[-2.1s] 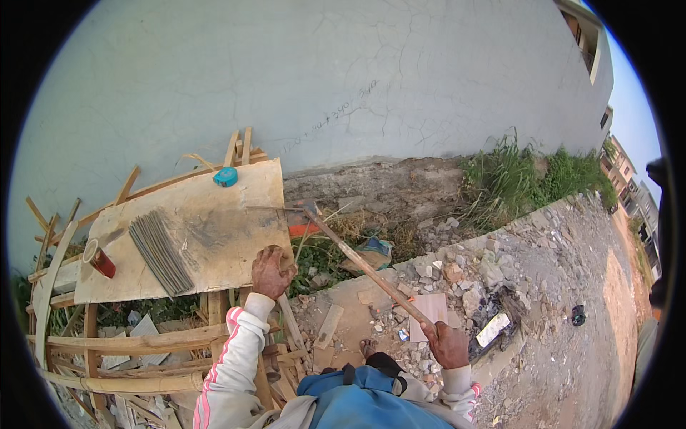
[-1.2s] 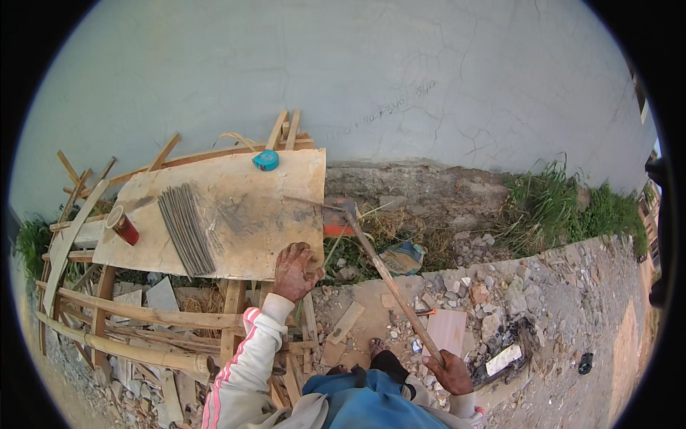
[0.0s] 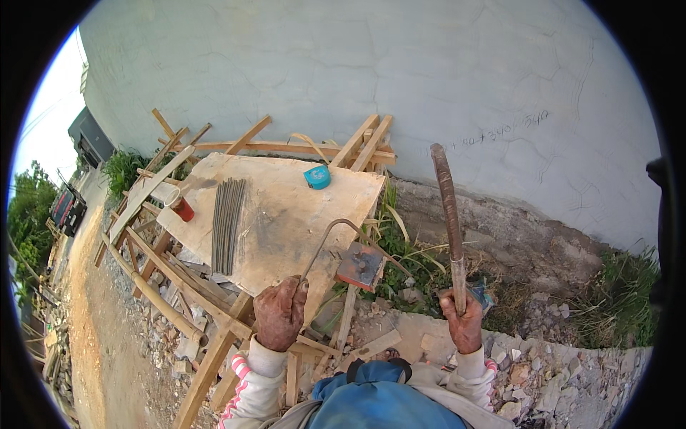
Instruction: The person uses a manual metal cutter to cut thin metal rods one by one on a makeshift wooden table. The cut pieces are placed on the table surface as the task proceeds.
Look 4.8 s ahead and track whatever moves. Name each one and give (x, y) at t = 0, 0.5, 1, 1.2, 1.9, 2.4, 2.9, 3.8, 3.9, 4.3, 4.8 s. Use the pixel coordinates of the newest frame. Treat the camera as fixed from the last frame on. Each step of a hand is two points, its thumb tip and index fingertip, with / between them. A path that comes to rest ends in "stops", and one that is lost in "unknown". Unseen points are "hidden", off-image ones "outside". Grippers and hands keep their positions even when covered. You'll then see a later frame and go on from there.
long rusty metal lever bar: (454, 238) (386, 245) (394, 244) (391, 246) (397, 250) (396, 251) (399, 243) (452, 279) (449, 276) (455, 257) (452, 256)
thin bent metal rod: (341, 221) (349, 255) stops
left hand: (305, 288)/(300, 284) (326, 303)/(321, 301) (324, 308)/(314, 306) (322, 305)/(310, 307) (319, 304)/(305, 308) (320, 301)/(309, 298) (337, 272)/(337, 261) stops
right hand: (440, 299)/(444, 301) (408, 295)/(406, 290) (403, 287)/(403, 286) (401, 292)/(401, 291) (403, 297)/(404, 298) (400, 293)/(400, 293) (410, 284)/(414, 284) (470, 292)/(485, 289) (471, 287)/(486, 282) (468, 261)/(478, 251) (470, 253)/(475, 246)

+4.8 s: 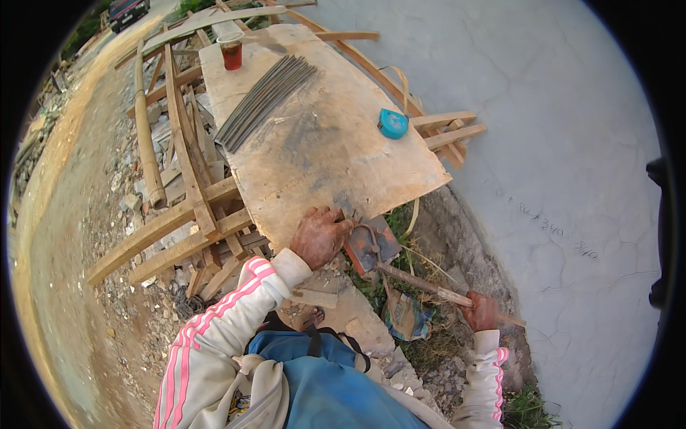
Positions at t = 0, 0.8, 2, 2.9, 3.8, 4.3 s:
long rusty metal lever bar: (444, 293) (445, 304) (409, 354) (383, 361) (350, 360) (360, 348)
thin bent metal rod: (367, 226) (373, 227) (386, 235) (383, 234) (385, 235) (378, 228)
left hand: (343, 234)/(354, 225) (348, 231)/(356, 223) (359, 230)/(363, 224) (355, 230)/(360, 224) (356, 230)/(363, 222) (340, 215)/(350, 210)
right hand: (459, 305)/(467, 303) (454, 315)/(461, 320) outside outside (309, 427)/outside (322, 422)/outside

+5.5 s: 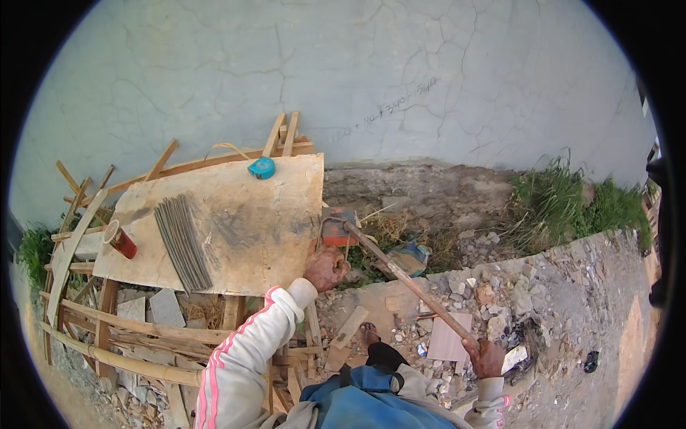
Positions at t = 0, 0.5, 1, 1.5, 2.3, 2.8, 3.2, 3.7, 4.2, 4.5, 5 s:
long rusty metal lever bar: (412, 284) (413, 281) (394, 270) (386, 221) (359, 182) (365, 187) (367, 177) (348, 196) (348, 205) (348, 208) (381, 193)
thin bent metal rod: (332, 219) (331, 215) (327, 217) (335, 190) (325, 205) (331, 202) (342, 207) (340, 218) (345, 224) stops
left hand: (347, 268)/(335, 272) (345, 266)/(335, 269) (348, 255)/(338, 253) (337, 235)/(344, 241) (329, 229)/(334, 229) (343, 233)/(338, 228) (337, 235)/(328, 229) (315, 218)/(312, 214) (310, 216)/(303, 205) (342, 249)/(333, 239) (344, 249)/(340, 244)
right hand: (464, 342)/(479, 353) (464, 341)/(481, 350) (423, 294)/(431, 294) (393, 247)/(394, 251) (373, 225)/(363, 231) (371, 229)/(361, 234) (365, 213)/(358, 218) (348, 229)/(353, 239) (349, 236)/(350, 247) (347, 237)/(348, 248) (380, 217)/(371, 229)

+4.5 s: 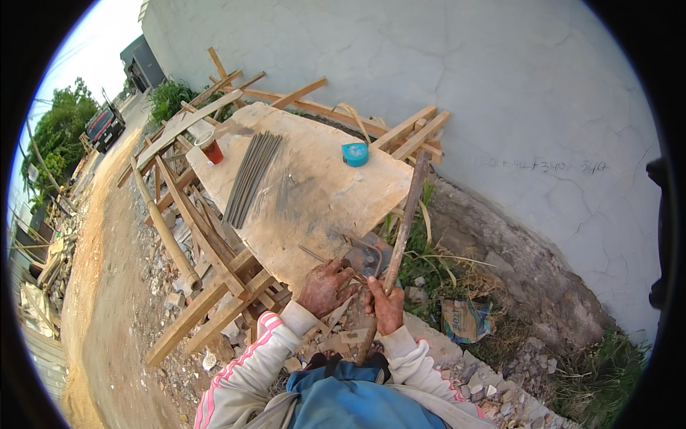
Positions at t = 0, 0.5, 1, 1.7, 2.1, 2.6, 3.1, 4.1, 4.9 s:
long rusty metal lever bar: (398, 252) (429, 265) (404, 335) (397, 336) (402, 342) (400, 342) (392, 348) (369, 357) (404, 313)
right hand: (371, 279)/(367, 287) (403, 288)/(394, 290) (394, 376)/(392, 377) (398, 379)/(395, 384) (405, 379)/(402, 385) (402, 378)/(402, 392) (393, 378)/(393, 393) (361, 378)/(366, 393) (387, 367)/(400, 367)

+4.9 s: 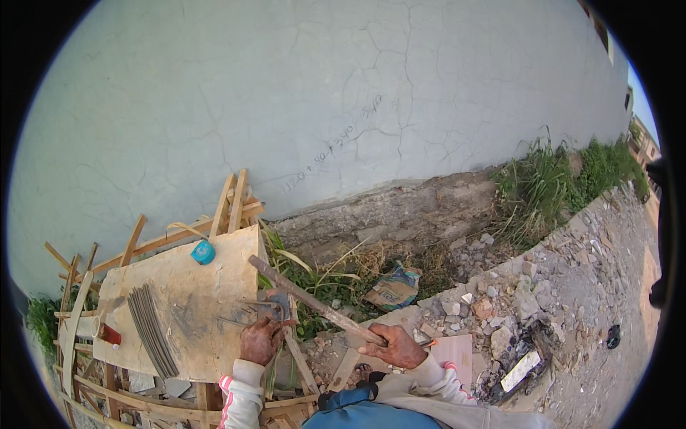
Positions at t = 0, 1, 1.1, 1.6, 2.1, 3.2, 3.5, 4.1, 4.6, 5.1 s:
long rusty metal lever bar: (327, 312) (391, 279) (376, 292) (384, 307) (346, 323) (316, 283) (302, 281) (306, 287) (305, 284) (337, 285)
thin bent metal rod: (280, 312) (287, 313) (285, 315) (269, 304) (249, 289) (259, 297) (262, 302) (262, 310) stops
left hand: (282, 333)/(279, 328) (276, 338)/(267, 332) (286, 340)/(278, 332) (278, 324)/(273, 319) (249, 329)/(261, 311) (259, 322)/(254, 313) (261, 323)/(266, 324) (271, 333)/(261, 333) (297, 329)/(311, 332) (305, 329)/(317, 332)
right hand: (359, 350)/(369, 343) (376, 312)/(387, 315) (371, 317)/(376, 315) (385, 329)/(388, 324) (355, 335)/(357, 323) (312, 307)/(314, 310) (307, 302)/(310, 303) (310, 307)/(312, 308) (311, 305)/(313, 306) (347, 302)/(352, 300)

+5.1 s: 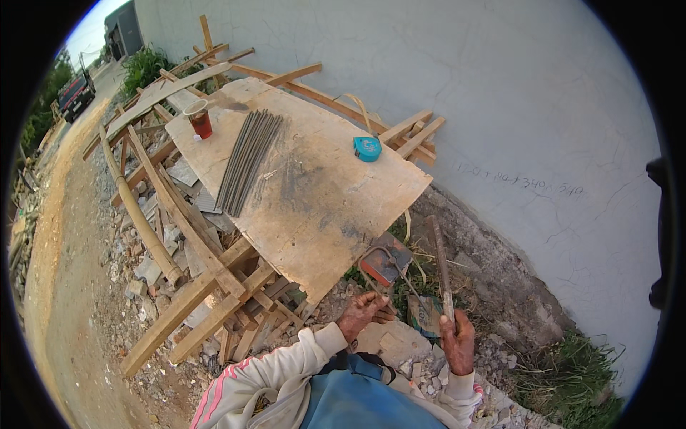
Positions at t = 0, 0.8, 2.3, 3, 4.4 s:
long rusty metal lever bar: (447, 297) (401, 315) (378, 322) (377, 324) (435, 279)
thin bent metal rod: (372, 251) (381, 251) (384, 251) (383, 249) (364, 236)
left hand: (386, 297)/(389, 307) (391, 301)/(395, 307) (387, 307)/(391, 308) (382, 303)/(388, 301) (372, 279)/(374, 283)
right hand: (441, 318)/(441, 318) (405, 337)/(406, 326) (378, 342)/(373, 331) (369, 342)/(371, 335) (418, 288)/(419, 290)

